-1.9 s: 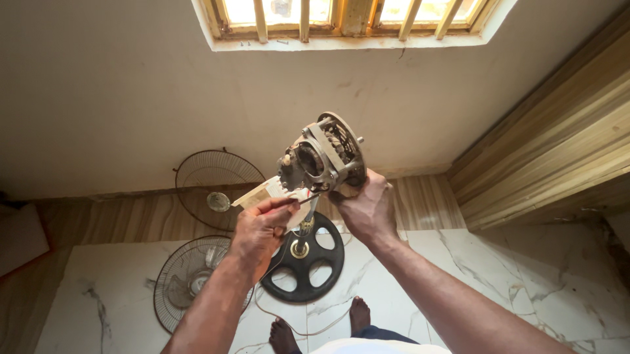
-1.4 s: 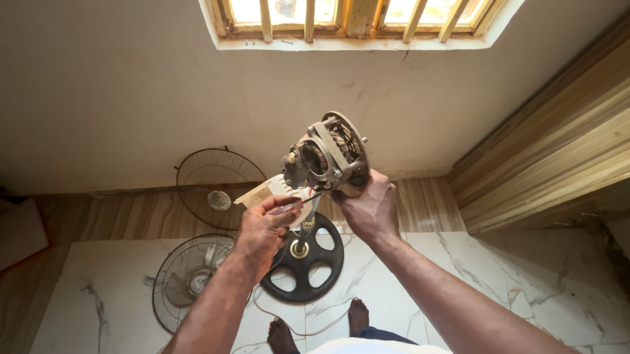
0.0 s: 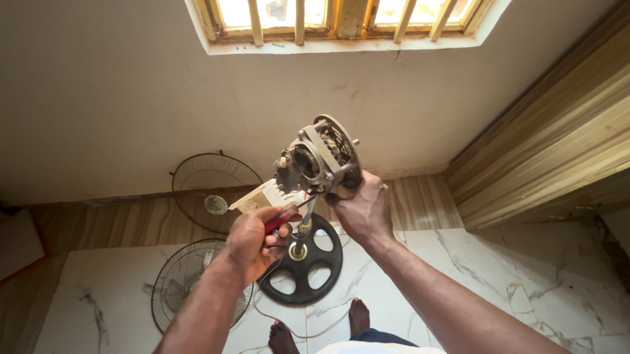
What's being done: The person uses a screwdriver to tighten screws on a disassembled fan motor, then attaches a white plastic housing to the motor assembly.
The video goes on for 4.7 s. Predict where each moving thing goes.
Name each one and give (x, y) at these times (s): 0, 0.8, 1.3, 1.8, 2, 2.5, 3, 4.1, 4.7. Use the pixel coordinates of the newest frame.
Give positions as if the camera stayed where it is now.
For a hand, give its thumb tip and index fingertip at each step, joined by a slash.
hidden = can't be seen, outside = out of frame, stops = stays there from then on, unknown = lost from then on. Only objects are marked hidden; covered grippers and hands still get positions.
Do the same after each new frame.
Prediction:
left hand: (279, 204)/(292, 211) (295, 214)/(295, 211) (296, 214)/(297, 208) (293, 208)/(300, 212) (293, 213)/(292, 203) (292, 209)/(297, 208) (286, 208)/(294, 208) (293, 212)/(296, 202) (296, 212)/(294, 206)
right hand: (323, 192)/(329, 180) (321, 191)/(330, 181) (320, 191)/(327, 180) (320, 188)/(332, 184) (320, 189)/(330, 182) (336, 167)/(332, 166) (326, 147)/(320, 155) (329, 146)/(313, 165) (330, 144)/(313, 164)

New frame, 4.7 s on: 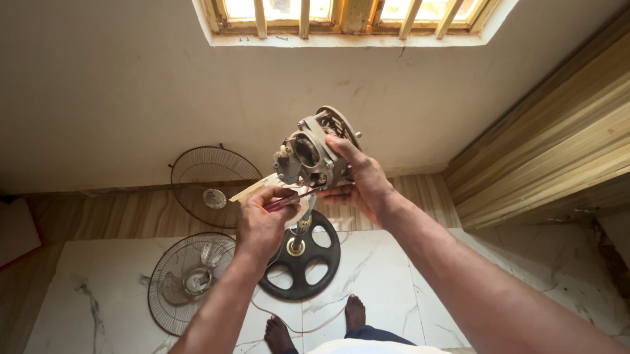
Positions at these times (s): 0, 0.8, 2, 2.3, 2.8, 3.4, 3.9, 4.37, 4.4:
red-handled screwdriver: (289, 200) (289, 208) (302, 205) (299, 202) (295, 198) (295, 194) (301, 198) stops
left hand: (297, 205)/(295, 200) (285, 198)/(301, 218) (298, 203)/(308, 211) (305, 205)/(302, 205) (305, 199)/(300, 202) (303, 199)/(305, 197) (301, 200)/(306, 203) (295, 193)/(308, 210) (296, 195)/(307, 207)

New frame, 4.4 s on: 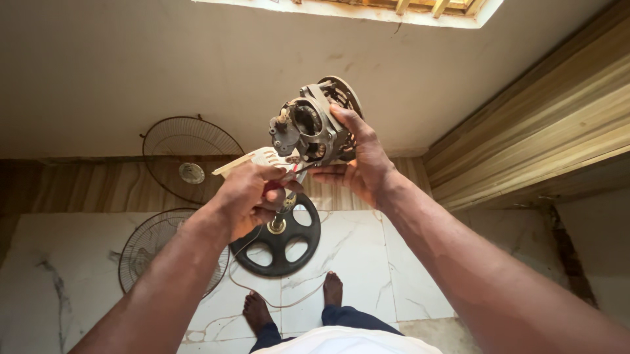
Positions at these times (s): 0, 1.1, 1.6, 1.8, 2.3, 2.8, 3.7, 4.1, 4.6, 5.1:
left hand: (284, 172)/(295, 186) (278, 164)/(292, 182) (288, 174)/(294, 180) (284, 173)/(297, 184) (288, 173)/(294, 168) (285, 173)/(295, 179) (292, 173)/(300, 183) (301, 178)/(309, 176) (290, 184)/(304, 172) (291, 173)/(303, 184)

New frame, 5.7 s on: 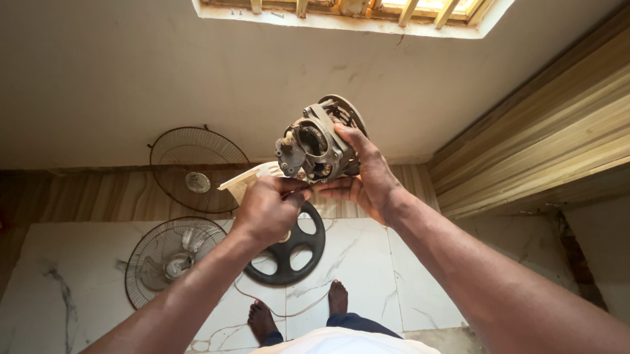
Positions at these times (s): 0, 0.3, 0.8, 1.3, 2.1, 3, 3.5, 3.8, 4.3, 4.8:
red-handled screwdriver: (293, 193) (295, 193) (298, 194) (299, 194) (283, 208) (269, 176) (287, 167) (288, 167) (290, 162) (193, 173)
small metal screw: hidden hidden hidden hidden hidden hidden (313, 159) (333, 135) (333, 84) (256, 22)
left hand: (307, 193)/(313, 191) (302, 190)/(312, 196) (298, 187)/(310, 195) (303, 187)/(307, 197) (289, 197)/(297, 206) (260, 149)/(273, 144) (277, 139)/(292, 134) (296, 141)/(301, 133) (300, 133)/(303, 131) (200, 150)/(206, 150)
right hand: (344, 125)/(318, 145) (345, 125)/(317, 145) (348, 128)/(316, 150) (348, 127)/(317, 149) (346, 135)/(320, 151) (313, 169)/(309, 155) (318, 159)/(315, 153) (337, 139)/(333, 131) (340, 88)/(336, 84) (265, 23)/(264, 21)

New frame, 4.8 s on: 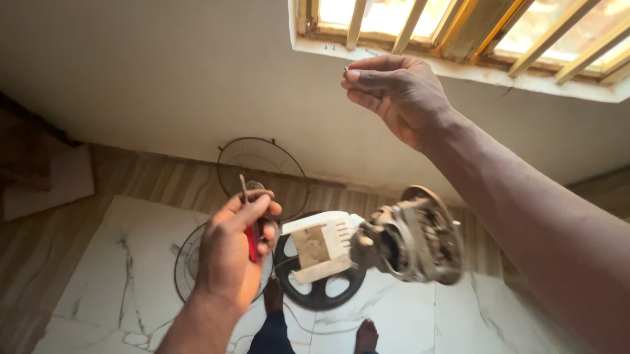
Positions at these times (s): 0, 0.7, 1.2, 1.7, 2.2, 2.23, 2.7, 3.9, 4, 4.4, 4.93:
red-handled screwdriver: (249, 221) (280, 110) (292, 82) (296, 83) (301, 79) (301, 78) (307, 72) (284, 153) (285, 148) (289, 211) (311, 212)
metal fan motor: (411, 239) (411, 239) (411, 239) (411, 239) (411, 239) (411, 239) (411, 239) (411, 239) (411, 239) (398, 212) (406, 216)
small metal screw: (345, 72) (313, 104) (326, 84) (336, 69) (345, 57) (345, 56) (347, 58) (339, 39) stops
left hand: (260, 199)/(266, 197) (292, 101)/(296, 101) (301, 86)/(306, 84) (305, 87)/(309, 86) (309, 82)/(314, 81) (309, 81)/(315, 80) (315, 75)/(321, 73) (304, 138)/(306, 136) (306, 147)/(306, 148) (314, 204)/(311, 200) (343, 217)/(335, 207)
right hand: (355, 75)/(354, 71) (316, 100)/(316, 101) (329, 67)/(328, 65) (345, 54)/(345, 52) (345, 56)/(347, 52) (345, 56)/(347, 52) (347, 60)/(352, 58) (436, 138)/(443, 124) (433, 158)/(445, 132) (419, 194)/(410, 177) (423, 212)/(415, 196)

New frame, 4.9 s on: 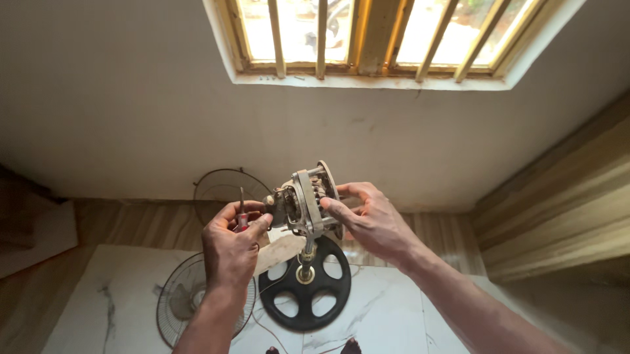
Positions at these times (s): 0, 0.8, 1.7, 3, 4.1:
red-handled screwdriver: (242, 217) (251, 186) hidden (254, 201) (251, 188)
left hand: (271, 219)/(265, 211) (267, 176)/(265, 192) (265, 177)/(270, 197) (269, 198)/(272, 192) (237, 183)/(252, 184)
right hand: (327, 200)/(334, 193) (319, 182)/(327, 195) (315, 184)/(324, 201) (327, 181)/(325, 195) (327, 178)/(326, 191)

